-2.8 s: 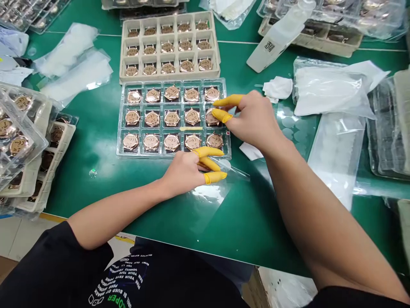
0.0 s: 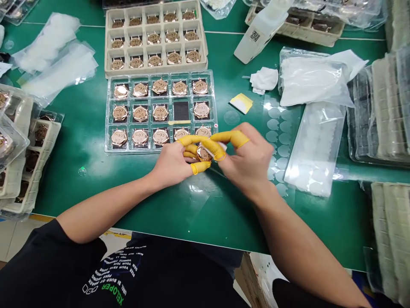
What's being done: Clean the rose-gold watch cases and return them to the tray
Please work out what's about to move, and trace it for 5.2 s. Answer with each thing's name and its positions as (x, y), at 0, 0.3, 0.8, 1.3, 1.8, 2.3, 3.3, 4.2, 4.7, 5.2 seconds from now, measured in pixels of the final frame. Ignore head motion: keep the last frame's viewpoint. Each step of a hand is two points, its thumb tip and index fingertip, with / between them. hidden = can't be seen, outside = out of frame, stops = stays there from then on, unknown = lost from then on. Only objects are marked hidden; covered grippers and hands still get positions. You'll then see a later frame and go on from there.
rose-gold watch case: (204, 152) (210, 160) (207, 154) (207, 155) (207, 156) (209, 155) (207, 155) (182, 114) stops
small white wiping cloth: (218, 147) (238, 149) stops
empty clear backing film: (204, 184) (208, 185) (210, 179) (210, 181) (209, 183) (210, 179) (209, 181) (197, 185) (196, 175) (298, 276)
left hand: (208, 168)/(209, 143) (209, 171)/(216, 149) (210, 171)/(211, 146) (210, 173)/(212, 146) (211, 173)/(213, 147) (211, 172)/(213, 146) (211, 172)/(212, 145) (203, 165)/(215, 160) (193, 142)/(185, 140) (162, 112)/(156, 110)
right hand: (215, 143)/(217, 143) (228, 147)/(226, 141) (230, 148)/(233, 146) (207, 157)/(213, 155) (206, 156)/(212, 155) (255, 125)/(250, 138) (216, 150)/(214, 155) (179, 104)/(179, 101) (188, 145)/(188, 131) (276, 286)/(303, 296)

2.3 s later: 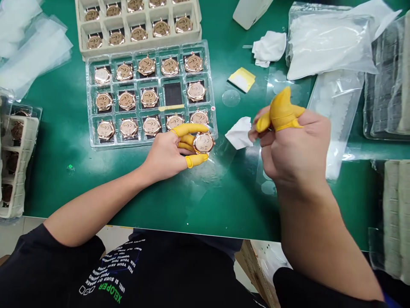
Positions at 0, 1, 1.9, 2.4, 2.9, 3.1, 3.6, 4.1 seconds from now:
rose-gold watch case: (204, 143) (202, 143) (173, 98) (170, 95) stops
rose-gold watch case: (149, 98) (149, 98) (149, 98) (149, 98) (149, 98) (149, 97) (176, 115) (190, 127)
empty clear backing film: (206, 169) (204, 171) (192, 176) (190, 165) (297, 258) hidden hidden hidden
clear sheet of round stickers: (272, 98) (272, 98) (272, 98) (272, 98) (272, 98) (272, 98) (269, 177) (267, 178)
left hand: (207, 161)/(208, 132) (207, 162)/(207, 132) (199, 155)/(212, 148) (186, 129)/(178, 128) (149, 97)/(143, 95) (158, 96)/(148, 92) (190, 114)/(183, 91) (201, 144)/(197, 110)
right hand: (256, 102)/(250, 120) (210, 136)/(209, 143) (168, 86)/(168, 82) (180, 133)/(179, 117) (275, 268)/(302, 278) (317, 275)/(348, 282) (250, 244)/(248, 236) (238, 230)/(238, 228)

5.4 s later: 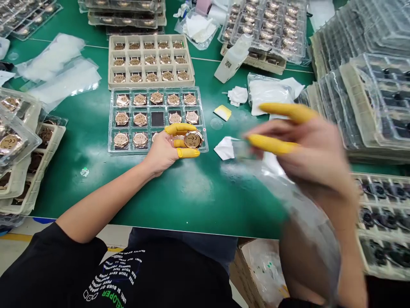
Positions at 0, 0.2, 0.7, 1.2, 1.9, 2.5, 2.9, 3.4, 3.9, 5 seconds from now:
rose-gold watch case: (193, 139) (190, 135) (197, 147) (197, 152) (197, 152) (200, 155) (202, 156) (199, 151) stops
small white wiping cloth: (225, 148) (225, 149) (226, 151) (226, 153) (206, 149) (227, 132) stops
clear sheet of round stickers: (234, 184) (231, 185) (195, 192) (198, 191) (193, 193) (196, 193) (199, 192) (199, 190) (195, 192) (195, 192)
left hand: (200, 156)/(194, 130) (201, 151)/(192, 126) (203, 163)/(201, 140) (201, 165)/(200, 146) (200, 167)/(200, 147) (201, 166)/(203, 147) (198, 165)/(203, 148) (200, 163)/(201, 144) (201, 165)/(200, 145) (200, 166)/(202, 148)

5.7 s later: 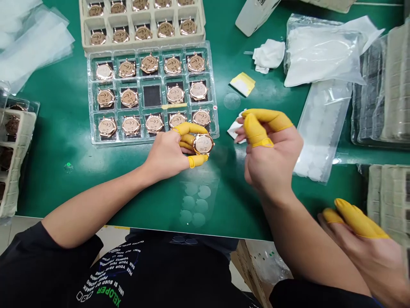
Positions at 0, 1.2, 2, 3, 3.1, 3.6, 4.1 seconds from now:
yellow and white pad: (242, 84) (242, 84) hidden (221, 144) (213, 145) (220, 143) (211, 146)
clear sheet of round stickers: (197, 193) (193, 194) (191, 198) (184, 195) stops
right hand: (241, 119)/(239, 122) (237, 96)/(248, 89) unknown

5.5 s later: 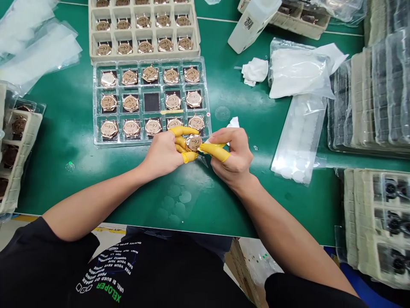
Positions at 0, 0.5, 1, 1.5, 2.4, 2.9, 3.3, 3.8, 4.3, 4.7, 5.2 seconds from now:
rose-gold watch case: (194, 142) (196, 144) (149, 104) (150, 103) stops
rose-gold watch case: (131, 103) (131, 103) (131, 103) (128, 102) (196, 146) (196, 145) (195, 145) (194, 144) (196, 143) (198, 148) (203, 157)
yellow and white pad: (205, 150) (210, 147) (215, 143) (220, 140) stops
small white wiping cloth: (233, 123) (233, 123) (233, 123) (233, 123) (233, 130) (236, 127) (214, 144) (210, 143) (221, 135) (223, 130) (223, 130)
clear sheet of round stickers: (176, 197) (179, 196) (181, 198) (179, 198) (181, 193) (181, 194) (182, 192) (182, 192) (190, 191) (193, 192) (197, 188)
left hand: (196, 159)/(198, 135) (201, 159)/(204, 135) (202, 160)/(204, 151) (190, 158)/(196, 151) (197, 162)/(200, 139) (197, 161)/(200, 138) (196, 160)/(200, 137) (198, 160)/(200, 136) (201, 155)/(198, 132) (197, 154)/(200, 139) (201, 163)/(211, 148)
right hand: (211, 147)/(205, 149) (206, 142)/(216, 116) (144, 102)/(152, 93) (129, 104)/(127, 92) (226, 129)/(229, 122) (235, 127)/(235, 120) (201, 142)/(199, 139) (198, 141)/(199, 140) (220, 137)/(219, 125) (210, 142)/(215, 130) (208, 149)/(207, 141)

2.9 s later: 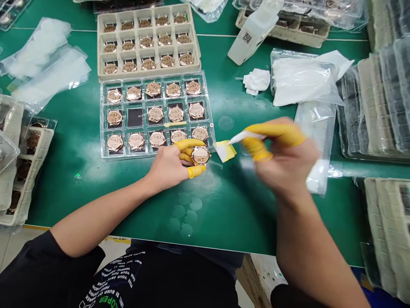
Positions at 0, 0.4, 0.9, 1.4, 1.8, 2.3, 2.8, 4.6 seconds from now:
rose-gold watch case: (201, 155) (200, 155) (199, 153) (201, 154) (203, 158) (209, 167) (210, 170) (203, 156)
small white wiping cloth: (242, 137) (219, 154) (216, 152) (227, 144) (229, 139) stops
clear sheet of round stickers: (187, 205) (188, 203) (188, 203) (196, 203) (199, 204) (204, 200) (208, 199) (203, 207)
left hand: (203, 171)/(205, 147) (201, 170)/(204, 146) (204, 170)/(205, 146) (207, 166)/(203, 142) (202, 164)/(205, 150) (206, 174)/(216, 159) (208, 181)/(218, 159) (208, 173)/(208, 147)
right hand: (241, 138)/(241, 131) (206, 152)/(204, 150) (203, 152)/(204, 150) (226, 148)/(224, 135) (215, 154)/(220, 140) (213, 160)/(212, 151) (230, 146)/(226, 153) (234, 140)/(236, 126)

